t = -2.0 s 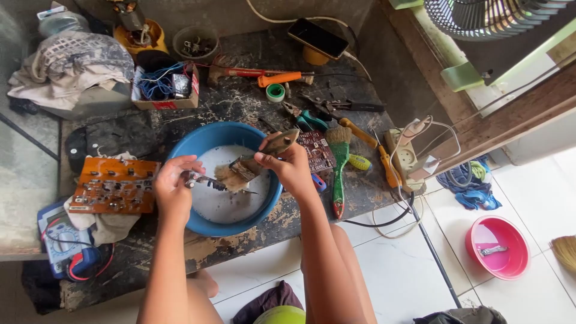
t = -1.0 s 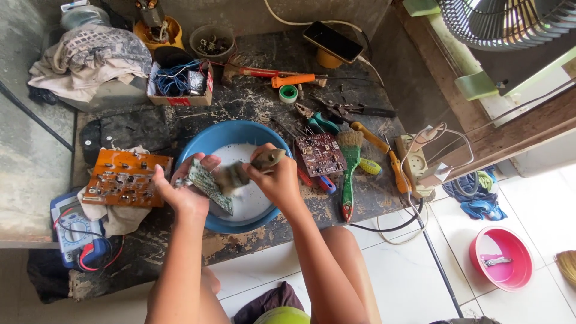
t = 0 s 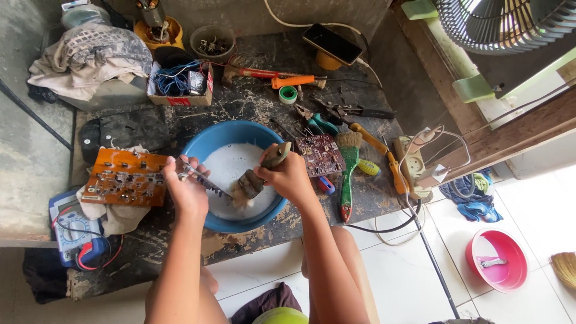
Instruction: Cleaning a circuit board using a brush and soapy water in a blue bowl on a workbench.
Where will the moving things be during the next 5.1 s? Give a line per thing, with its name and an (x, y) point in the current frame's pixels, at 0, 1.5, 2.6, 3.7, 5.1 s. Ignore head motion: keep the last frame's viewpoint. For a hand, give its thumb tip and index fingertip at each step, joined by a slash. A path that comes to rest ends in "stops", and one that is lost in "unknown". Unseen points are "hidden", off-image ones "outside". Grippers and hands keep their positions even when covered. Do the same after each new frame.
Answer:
small green and maroon circuit board: (205, 181) (214, 175) (214, 176) (222, 181) (219, 175)
worn wooden-handled paintbrush: (260, 174) (261, 181) (255, 180) (244, 167) (252, 174)
left hand: (168, 156)/(186, 158) (188, 158)/(191, 157) stops
right hand: (256, 169)/(261, 162) (264, 184)/(262, 179) (254, 186)/(253, 181) (239, 171)/(244, 167) (246, 178)/(247, 172)

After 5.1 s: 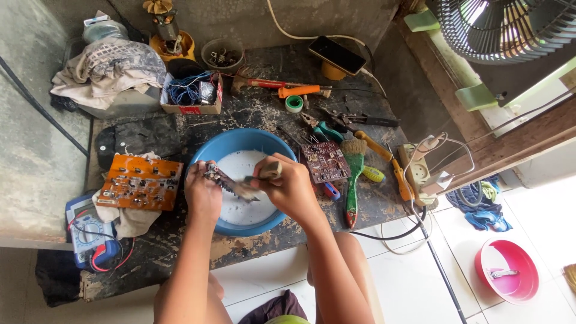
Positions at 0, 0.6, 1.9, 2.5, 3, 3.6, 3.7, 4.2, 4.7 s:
worn wooden-handled paintbrush: (259, 180) (263, 166) (253, 171) (261, 185) stops
left hand: (200, 165)/(202, 165) (210, 162)/(203, 163) (211, 165)/(203, 155) (217, 165)/(206, 153) (212, 165)/(202, 157) (213, 163)/(201, 152) (215, 166)/(204, 156) (214, 164)/(203, 156) (211, 165)/(201, 155)
right hand: (253, 184)/(254, 177) (262, 167)/(267, 164) (252, 176)/(253, 174) (261, 186)/(263, 183) (256, 180)/(257, 176) (261, 185)/(265, 183) (255, 178)/(259, 176) stops

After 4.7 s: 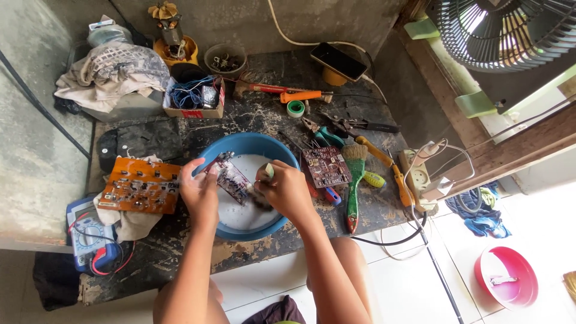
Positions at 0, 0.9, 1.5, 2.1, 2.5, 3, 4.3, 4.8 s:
worn wooden-handled paintbrush: (264, 184) (253, 183) (249, 185) (249, 185) (256, 188) (258, 189) (259, 174) (263, 174)
right hand: (261, 185)/(262, 182) (249, 184)/(246, 183) (249, 187)/(248, 190) (246, 189)/(245, 190) (252, 200)/(253, 195) (256, 200)/(263, 195) (254, 176)/(255, 176) (259, 176)/(259, 175)

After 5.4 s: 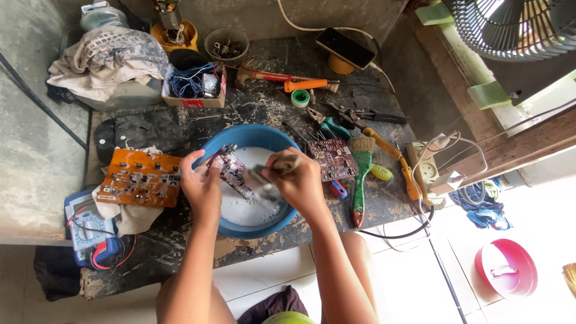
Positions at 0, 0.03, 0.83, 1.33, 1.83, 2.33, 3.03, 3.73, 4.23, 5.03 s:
worn wooden-handled paintbrush: (270, 171) (270, 168) (274, 167) (273, 185) (268, 179) (253, 172) (248, 176) (251, 178) (245, 175) (254, 181)
left hand: (215, 164)/(203, 153) (214, 163)/(202, 152) (208, 164)/(194, 155) (207, 165)/(193, 158) (204, 164)/(191, 155) (204, 167)/(190, 159) (209, 164)/(199, 157) (211, 164)/(201, 158) (203, 168)/(196, 157) (203, 173)/(197, 161)
right hand: (265, 171)/(268, 167) (265, 168)/(267, 165) (271, 173)/(270, 170) (264, 187)/(273, 186) (274, 164)/(276, 159) (254, 176)/(254, 177) (245, 183)/(241, 188) (251, 182)/(246, 187) (248, 186)/(245, 190) (260, 193)/(261, 200)

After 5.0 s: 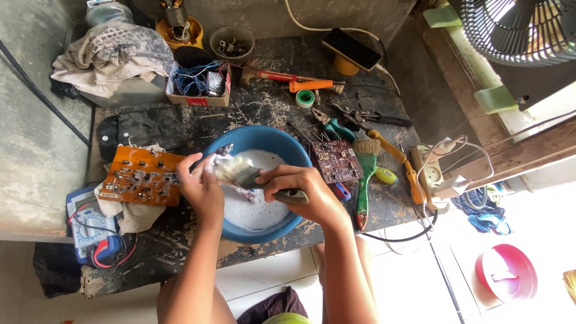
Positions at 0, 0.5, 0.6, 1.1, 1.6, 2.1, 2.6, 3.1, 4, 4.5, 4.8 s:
small green and maroon circuit board: (231, 176) (227, 169) (227, 169) (232, 171) (237, 171) (235, 172) (232, 171) (233, 173) (237, 178) (227, 193) (224, 195)
worn wooden-handled paintbrush: (261, 181) (264, 184) (267, 187) (271, 194) (262, 179) (271, 170) (275, 164) (276, 165) (287, 179) (276, 189) (267, 174)
left hand: (209, 171)/(203, 159) (203, 166)/(196, 159) (204, 167)/(195, 159) (207, 167)/(198, 159) (215, 166)/(210, 159) (214, 167)/(207, 159) (214, 166)/(207, 160) (214, 165)/(209, 157) (210, 161)/(207, 156) (187, 163)/(206, 154) (189, 167)/(210, 154)
right hand: (267, 193)/(267, 201) (261, 197)/(260, 200) (265, 201)/(265, 201) (271, 205)/(269, 202) (261, 189)/(259, 195) (269, 174)/(276, 169) (281, 158)/(288, 153) (283, 156)/(287, 152) (284, 175)/(287, 166) (273, 181)/(276, 171) (271, 163)/(277, 157)

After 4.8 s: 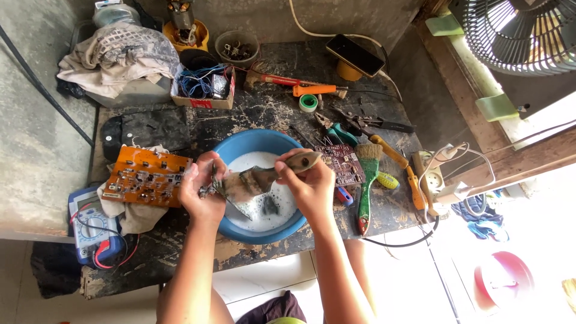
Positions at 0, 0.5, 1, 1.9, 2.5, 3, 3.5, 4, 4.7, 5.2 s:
small green and maroon circuit board: (226, 197) (231, 194) (237, 199) (224, 193) (228, 194) (226, 197) (229, 191) (226, 193) (220, 192) (214, 179)
worn wooden-handled paintbrush: (271, 176) (288, 176) (268, 178) (273, 190) (275, 190) (276, 183) (270, 178) (274, 174) (271, 181) (270, 179)
left hand: (192, 168)/(214, 156) (192, 170)/(216, 154) (189, 173)/(210, 156) (186, 172)/(203, 179) (196, 175)/(206, 181) (204, 192)/(209, 173) (207, 175)/(213, 161) (184, 167)/(210, 165) (187, 167)/(212, 163) (193, 172)/(210, 150)
right hand: (275, 165)/(281, 159) (280, 179)/(280, 175) (284, 171)/(275, 173) (279, 179)/(275, 184) (281, 180)/(278, 184) (285, 174)/(282, 178) (284, 171)/(278, 173) (285, 169)/(278, 170) (279, 175)/(274, 177) (275, 181)/(272, 177)

